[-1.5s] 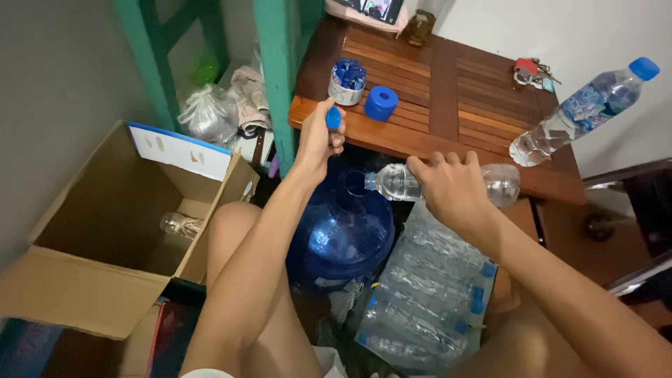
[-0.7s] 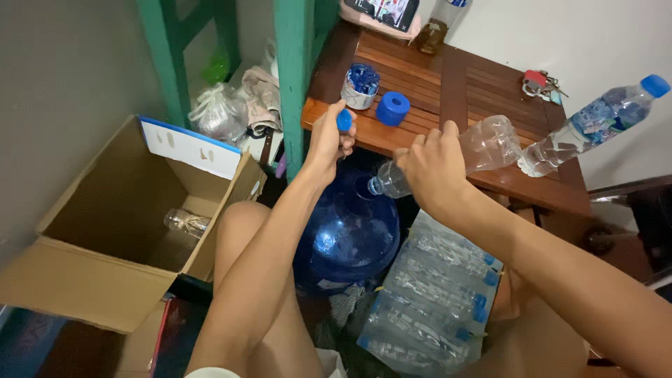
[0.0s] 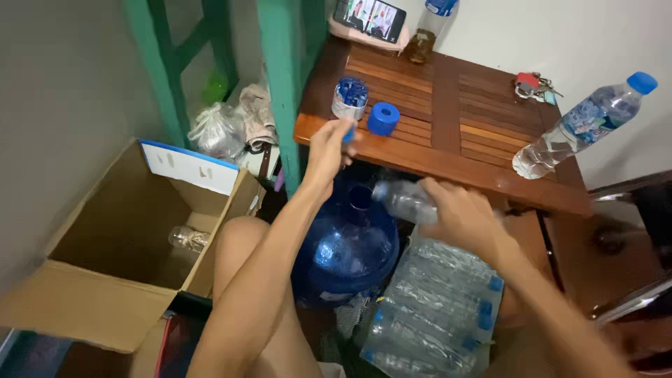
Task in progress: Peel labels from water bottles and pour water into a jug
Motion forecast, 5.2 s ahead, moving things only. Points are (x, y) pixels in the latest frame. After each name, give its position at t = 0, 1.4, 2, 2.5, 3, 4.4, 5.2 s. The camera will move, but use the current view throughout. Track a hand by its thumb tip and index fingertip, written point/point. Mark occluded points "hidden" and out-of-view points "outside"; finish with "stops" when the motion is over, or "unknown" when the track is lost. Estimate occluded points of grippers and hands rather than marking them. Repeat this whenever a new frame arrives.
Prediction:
clear unlabeled plastic bottle: (436, 208) (472, 222) (507, 240) (564, 261) (486, 283) (441, 370) (446, 371)
small blue bottle cap: (349, 134) (447, 192) (502, 210) (592, 257) (513, 301) outside outside
left hand: (351, 121)/(356, 126) (468, 193)/(471, 186) (514, 212)/(522, 201) (519, 287)/(525, 231) (445, 289)/(461, 269) outside/(432, 347) (432, 377)/(434, 338)
right hand: (420, 235)/(423, 196) (427, 244)/(450, 215) (453, 274)/(460, 237) (495, 290)/(504, 237) (505, 310)/(503, 286) outside/(458, 372) outside/(446, 359)

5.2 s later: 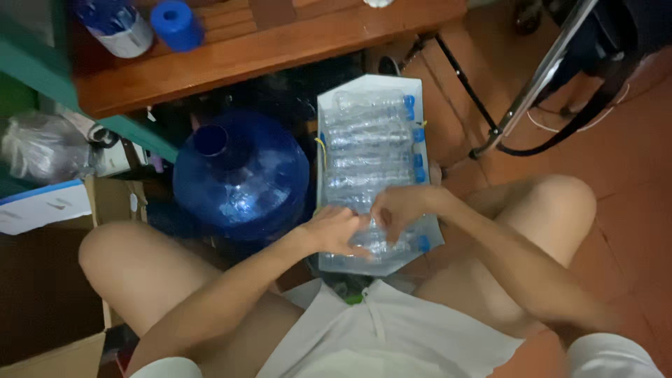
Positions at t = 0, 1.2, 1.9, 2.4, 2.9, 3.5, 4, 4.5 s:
clear unlabeled plastic bottle: (373, 250) hidden (353, 247) stops
full water bottle with blue cap: (378, 3) (319, 26) (306, 67) (303, 81) (305, 56) outside outside outside
blue plastic bottle label: hidden outside (276, 34) (267, 49) (251, 31) (160, 35) (171, 42) (195, 56)
left hand: (370, 257)/(366, 222) (262, 63)/(249, 21) (253, 50)/(253, 28) (261, 61)/(265, 52) (229, 52)/(241, 48) (154, 44)/(160, 43) (181, 48)/(179, 43) (272, 84)/(269, 54)
right hand: (388, 249)/(385, 231) (304, 90)/(317, 33) (304, 124)/(289, 103) (308, 132)/(290, 114) (307, 117)/(294, 75) outside outside (290, 98)/(267, 61)

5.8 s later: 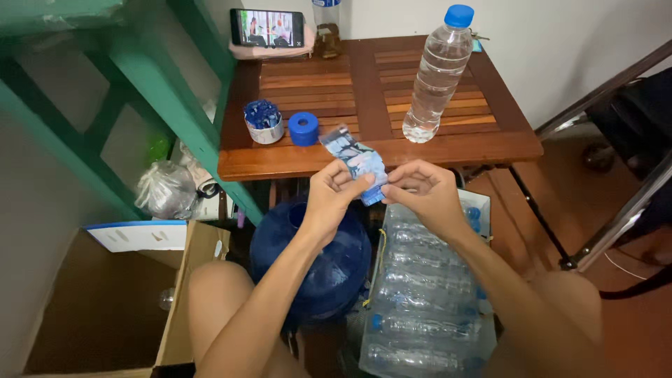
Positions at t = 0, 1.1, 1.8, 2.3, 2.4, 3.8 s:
blue plastic bottle label: (358, 165) (359, 168) (354, 155) (354, 158) (352, 152) (365, 160)
left hand: (380, 175)/(364, 181) (377, 184)/(367, 159) (377, 181)/(364, 166) (376, 181)/(369, 166) (377, 181)/(370, 167) (370, 181)/(369, 184)

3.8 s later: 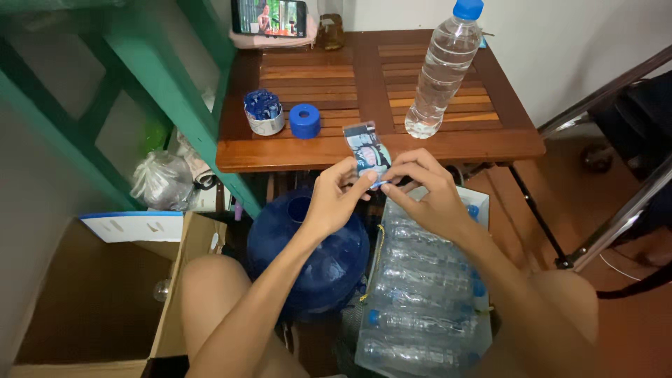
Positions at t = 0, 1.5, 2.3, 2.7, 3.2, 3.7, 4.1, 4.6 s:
blue plastic bottle label: (368, 153) (365, 147) (369, 165) (363, 171) (363, 175) stops
left hand: (372, 176)/(370, 179) (387, 175)/(368, 175) (378, 173)/(369, 166) (379, 175)/(364, 162) (376, 173)/(366, 169) (366, 168)/(361, 165) (382, 192)/(363, 171) (371, 172)/(366, 167)
right hand: (384, 183)/(383, 174) (386, 176)/(386, 164) (386, 174)/(392, 163) (378, 184)/(389, 157) (369, 192)/(388, 152) (376, 193)/(393, 155) (372, 197)/(385, 154) (375, 195)/(401, 147)

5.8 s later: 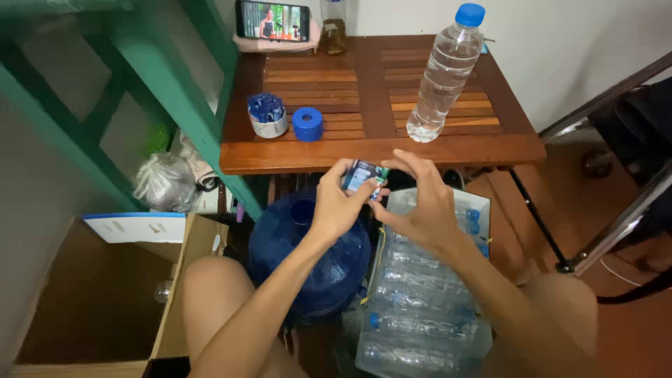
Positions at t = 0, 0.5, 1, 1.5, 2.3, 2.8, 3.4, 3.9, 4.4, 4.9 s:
blue plastic bottle label: (365, 178) (371, 183) (370, 184) (372, 189) (379, 182) (375, 185) (377, 188) (377, 175) (348, 158) (313, 119)
left hand: (380, 182)/(372, 171) (384, 183)/(385, 175) (374, 182)/(374, 184) (384, 194)/(377, 183) (385, 191)/(375, 181) (371, 176)/(370, 174) (389, 196)/(376, 180) (366, 180)/(370, 171) (325, 154)/(332, 139) (269, 130)/(259, 116)
right hand: (377, 198)/(395, 152) (376, 198)/(392, 154) (374, 199)/(392, 154) (376, 197)/(384, 154) (380, 198)/(393, 153) (380, 198)/(398, 154) (387, 197)/(391, 154) (374, 194)/(395, 145) (343, 156)/(345, 147) (293, 112)/(294, 103)

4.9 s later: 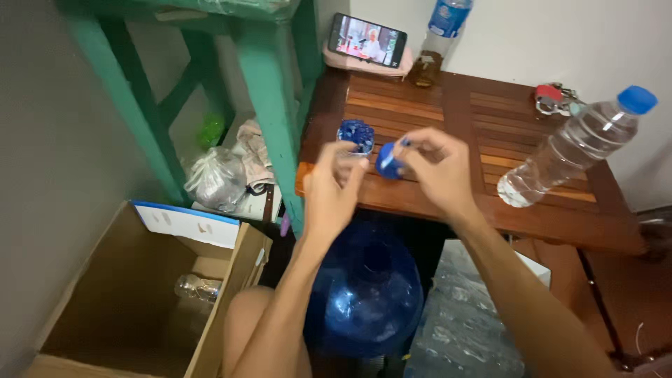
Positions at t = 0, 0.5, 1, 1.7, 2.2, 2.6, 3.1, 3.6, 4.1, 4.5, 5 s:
full water bottle with blue cap: (572, 149) (572, 149) (572, 149) (572, 149) (572, 149) (572, 149) (572, 149) (572, 149) (572, 149) (570, 146) (508, 205)
blue plastic bottle label: (396, 153) (361, 121) (367, 134) (367, 138) (367, 136) (359, 140) stops
left hand: (365, 164)/(356, 147) (368, 162)/(326, 111) (375, 165)/(333, 119) (374, 164)/(333, 121) (374, 165)/(334, 122) (371, 165)/(330, 122) (367, 164)/(329, 122) (378, 170)/(333, 119) (395, 182)/(368, 148) (400, 176)/(380, 148) (431, 201)/(443, 189)
right hand: (392, 149)/(396, 141) (357, 117)/(360, 103) (365, 136)/(366, 120) (365, 142)/(363, 128) (364, 141)/(359, 125) (356, 148)/(352, 135) (352, 155)/(343, 138) (384, 168)/(385, 156) (544, 240)/(549, 269) (523, 172)/(620, 138) (463, 227)/(490, 184)

